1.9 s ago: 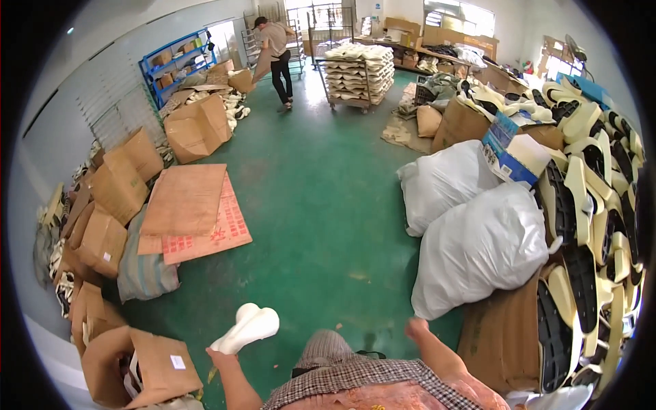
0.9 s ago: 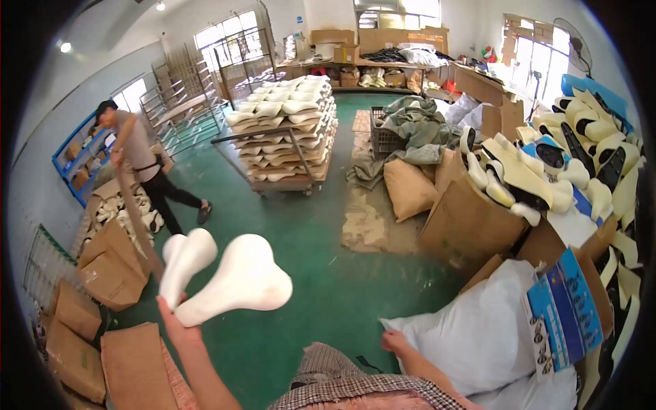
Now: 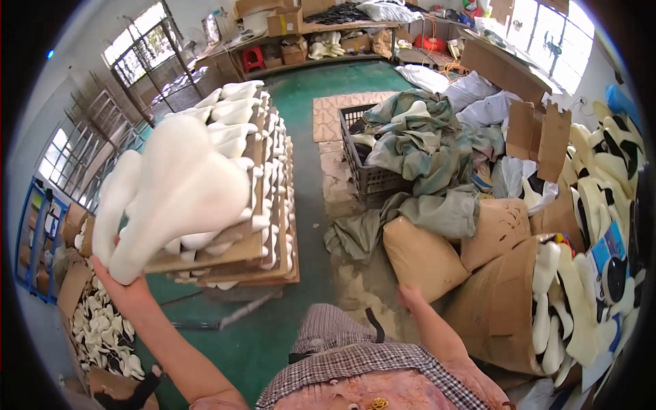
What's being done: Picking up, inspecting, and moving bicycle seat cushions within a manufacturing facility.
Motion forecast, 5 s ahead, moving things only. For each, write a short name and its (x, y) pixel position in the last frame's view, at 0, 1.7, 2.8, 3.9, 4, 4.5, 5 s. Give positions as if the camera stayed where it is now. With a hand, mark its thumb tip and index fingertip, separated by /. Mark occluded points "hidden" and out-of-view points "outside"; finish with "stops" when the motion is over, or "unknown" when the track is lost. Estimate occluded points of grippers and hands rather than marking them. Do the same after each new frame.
pair of white foam saddle cushions: (169, 195) (357, 59) (368, 134) (372, 106) stops
white foam saddle cushion: (412, 112) (414, 113) (323, 142) (358, 84) (359, 83) (340, 91) (343, 89)
left hand: (95, 258)/(105, 239) (342, 40)/(345, 46) (367, 112)/(368, 118) (350, 60)/(352, 67) (351, 58)/(352, 65) (347, 57)/(353, 64) (343, 60)/(349, 66)
right hand: (400, 287)/(399, 293) (378, 86)/(387, 86) (306, 112)/(305, 121) (331, 57)/(342, 65) (331, 56)/(341, 63) (331, 61)/(340, 63) (336, 52)/(338, 57)

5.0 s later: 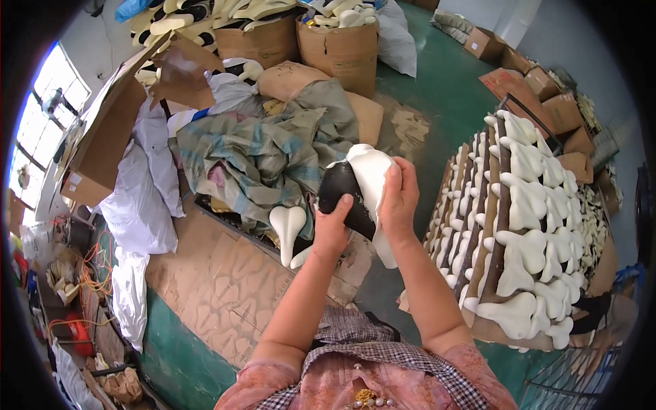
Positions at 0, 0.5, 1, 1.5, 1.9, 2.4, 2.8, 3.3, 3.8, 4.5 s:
white foam saddle cushion: (373, 187) (350, 216) (370, 258) (352, 247) (374, 179) (408, 179) (359, 150) (334, 202) (313, 211) (356, 181)
black plastic saddle base: (342, 195) hidden hidden hidden (335, 157) (354, 168) (323, 169) hidden hidden (297, 181)
left hand: (349, 199)/(345, 184) (338, 189)/(347, 178) (358, 226)/(360, 218) (343, 223)/(341, 225) (351, 167)/(342, 158) (336, 145)/(329, 141) (324, 145)/(316, 143) (302, 192)/(306, 181) (288, 187)/(295, 180) (279, 158)/(273, 160)
right hand: (387, 169)/(386, 163) (372, 193)/(387, 181) (390, 229)/(404, 218) (374, 248)/(384, 250) (384, 226)/(417, 196) (403, 202)/(392, 198) (366, 217)/(386, 195) (360, 244)/(374, 233) (349, 253)/(352, 244) (359, 220)/(363, 220)

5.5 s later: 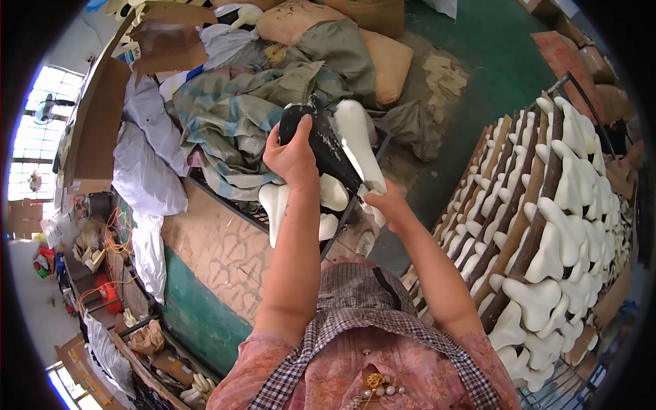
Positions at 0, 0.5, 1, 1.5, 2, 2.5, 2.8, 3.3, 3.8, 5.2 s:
white foam saddle cushion: (358, 141) (355, 129) (370, 117) (399, 67) (429, 16) outside outside outside outside outside
black plastic saddle base: (320, 143) (287, 120) (294, 121) (396, 9) outside outside outside outside hidden hidden
left hand: (301, 117)/(291, 119) (292, 113)/(278, 113) (298, 97)/(284, 95) (405, 3)/(391, 3) outside outside outside unknown
right hand: (364, 199)/(364, 183) (358, 216)/(358, 186) (374, 220)/(372, 186) (440, 122)/(439, 96) (478, 33)/(468, 22) outside outside outside outside unknown

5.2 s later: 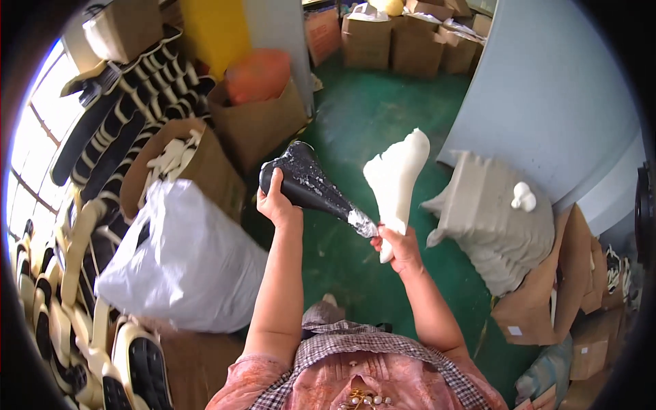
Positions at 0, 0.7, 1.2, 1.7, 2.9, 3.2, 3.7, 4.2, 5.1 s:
white foam saddle cushion: (396, 179) (392, 99) (423, 86) (414, 80) (545, 191) stops
black plastic saddle base: (308, 187) (353, 55) (400, 42) (430, 43) (534, 90) (544, 95) (548, 100) (560, 111) (562, 107)
left hand: (278, 169)/(273, 168) (342, 41)/(338, 43) (393, 33)/(390, 34) (429, 43)/(429, 42) (538, 92)/(539, 94) (547, 96)/(548, 98) (553, 102)/(554, 105) (564, 108)/(563, 110) (567, 105)/(566, 106)
right hand: (383, 226)/(381, 223) (389, 81)/(386, 81) (418, 59)/(418, 62) (442, 65)/(444, 66) (541, 94)/(540, 95) (554, 112)/(553, 113) (555, 109)/(555, 110) (561, 136)/(560, 137) (555, 110)/(555, 111)

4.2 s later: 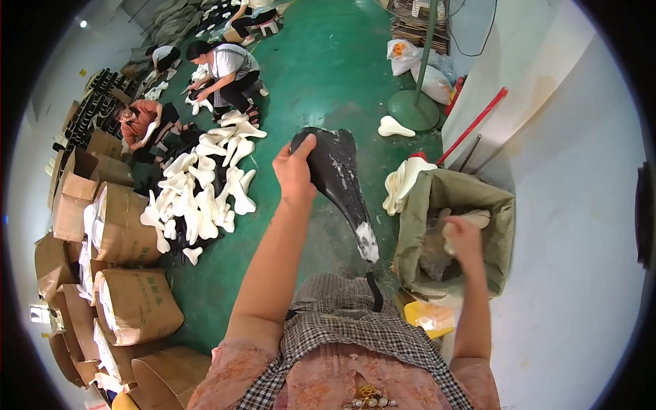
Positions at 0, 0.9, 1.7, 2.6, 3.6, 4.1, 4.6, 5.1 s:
black plastic saddle base: (336, 176) (334, 166) (336, 189) (209, 138) (185, 102) (164, 116) (166, 124) (159, 132)
left hand: (317, 135)/(316, 136) (323, 128)/(317, 126) (346, 169)/(348, 153) (200, 127)/(202, 127) (174, 113)/(172, 112) (166, 127)/(166, 129) (169, 138)/(173, 137) (167, 143)/(168, 145)
right hand: (453, 229)/(451, 224) (358, 232)/(366, 231) (381, 157)/(376, 146) (212, 109)/(213, 109) (187, 91)/(190, 90) (166, 105)/(166, 103) (162, 112)/(164, 110) (158, 121)/(160, 118)

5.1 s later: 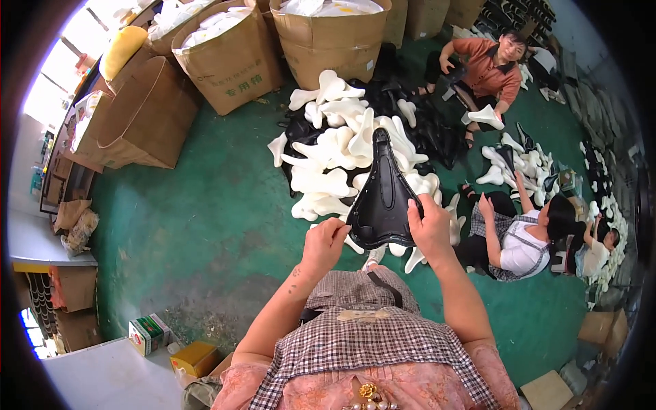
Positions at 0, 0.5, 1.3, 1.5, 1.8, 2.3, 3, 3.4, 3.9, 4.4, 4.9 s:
black plastic saddle base: (383, 202) (370, 215) (407, 186) (418, 209) (415, 222) (417, 237) (418, 201) (421, 192) (413, 195) (408, 192) (407, 198)
left hand: (346, 228)/(343, 228) (339, 221)/(338, 230) (379, 144)/(385, 137) (386, 160)/(388, 156) (384, 169)/(386, 175) (381, 197)/(381, 196) (388, 169)/(388, 161) (399, 169)/(402, 164) (352, 181)/(347, 179) (378, 169)/(379, 173) (372, 168)/(374, 172)
right hand: (410, 202)/(417, 207) (395, 208)/(396, 210) (431, 188)/(438, 186) (441, 199)/(444, 193) (440, 213)/(442, 207) (437, 220)/(435, 216) (437, 199)/(440, 197) (437, 187)/(439, 184) (432, 190)/(433, 189) (432, 192)/(433, 187) (431, 198)/(432, 194)

